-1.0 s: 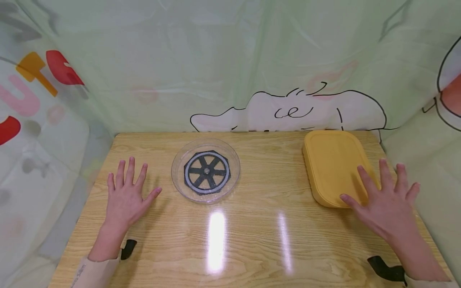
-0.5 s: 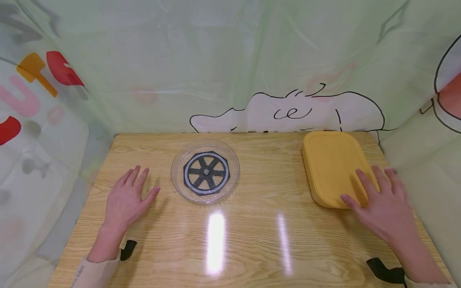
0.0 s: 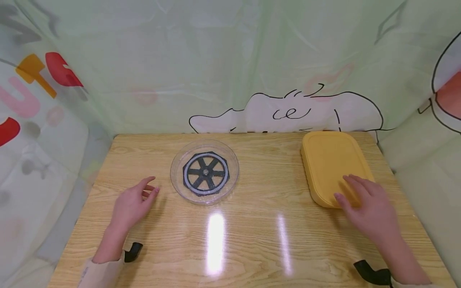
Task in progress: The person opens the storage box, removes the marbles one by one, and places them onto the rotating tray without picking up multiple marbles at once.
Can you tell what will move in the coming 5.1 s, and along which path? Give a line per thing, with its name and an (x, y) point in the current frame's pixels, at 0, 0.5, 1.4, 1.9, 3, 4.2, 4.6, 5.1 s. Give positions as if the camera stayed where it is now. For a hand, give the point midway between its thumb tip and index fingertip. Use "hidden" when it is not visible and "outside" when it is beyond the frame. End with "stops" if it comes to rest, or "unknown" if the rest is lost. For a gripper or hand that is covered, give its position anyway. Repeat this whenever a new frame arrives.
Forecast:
yellow storage box: (334, 176) (334, 176) (327, 176) (309, 176) (286, 176) stops
yellow box lid: (339, 169) (339, 169) (330, 170) (310, 170) (287, 170) (286, 170) (288, 168) (298, 158)
left hand: (168, 183) (181, 184) (190, 183) (190, 181) stops
right hand: (349, 186) (330, 193) (316, 193) (299, 196) (277, 199) (275, 198) (278, 195) (308, 183)

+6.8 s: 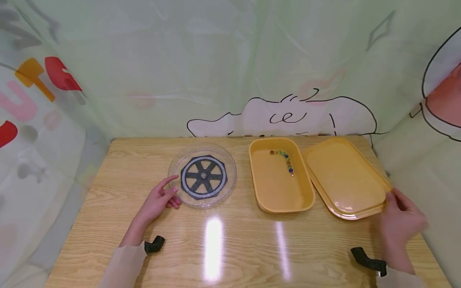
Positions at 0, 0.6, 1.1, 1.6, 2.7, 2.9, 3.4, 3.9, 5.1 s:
yellow box lid: (346, 177) (355, 186) stops
right hand: (402, 188) (410, 201) (409, 199) (383, 181) (307, 153) (306, 153) (289, 148) (283, 154) (266, 157)

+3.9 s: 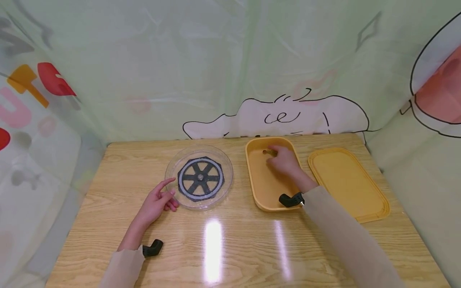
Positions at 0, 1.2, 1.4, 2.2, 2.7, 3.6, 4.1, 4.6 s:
yellow-green glass marble: hidden hidden hidden (250, 161) (252, 158) (255, 149) (242, 155) (226, 161)
right hand: (279, 153) (262, 157) (261, 158) (260, 162) (262, 161) (264, 150) (250, 156) (235, 161)

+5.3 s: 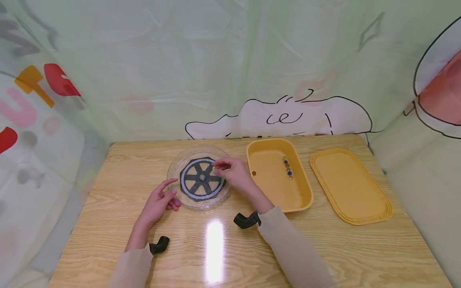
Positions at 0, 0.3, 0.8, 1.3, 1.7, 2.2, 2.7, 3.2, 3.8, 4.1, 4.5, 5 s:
yellow-green glass marble: (215, 168) (212, 170) (211, 172) (177, 197) stops
red glass marble: (254, 173) (254, 173) (254, 173) (254, 173) (254, 173) (254, 173) (254, 173) (253, 171) (252, 168) (253, 162) (251, 158) (249, 157)
right hand: (224, 169) (222, 171) (222, 172) (229, 165) (245, 155) (265, 154) (261, 160) (263, 173) (263, 169) (263, 163) (261, 158) (259, 157)

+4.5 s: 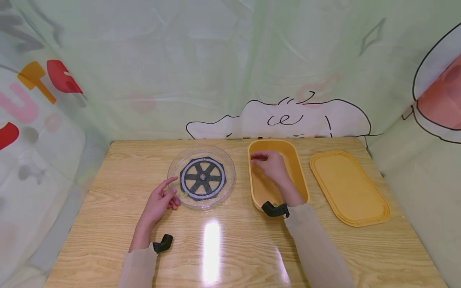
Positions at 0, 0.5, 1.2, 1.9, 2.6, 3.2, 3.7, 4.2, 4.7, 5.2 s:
red glass marble: (252, 158) (250, 157) (233, 162) (190, 197) stops
green glass marble: (261, 190) (261, 190) (261, 190) (261, 190) (261, 190) (261, 190) (261, 190) (257, 177) stops
right hand: (262, 158) (260, 157) (243, 163) (232, 169) (247, 161) (263, 161) (265, 171) (264, 177) stops

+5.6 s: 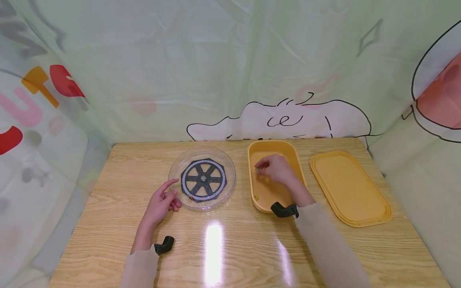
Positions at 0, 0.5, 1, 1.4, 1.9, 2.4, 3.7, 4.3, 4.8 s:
green glass marble: (257, 169) (254, 164) (242, 163) (224, 165) (208, 168) (205, 173) (185, 195) stops
right hand: (267, 171) (263, 164) (251, 164) (232, 167) (217, 170) (215, 174) (241, 158) (242, 158) (255, 156)

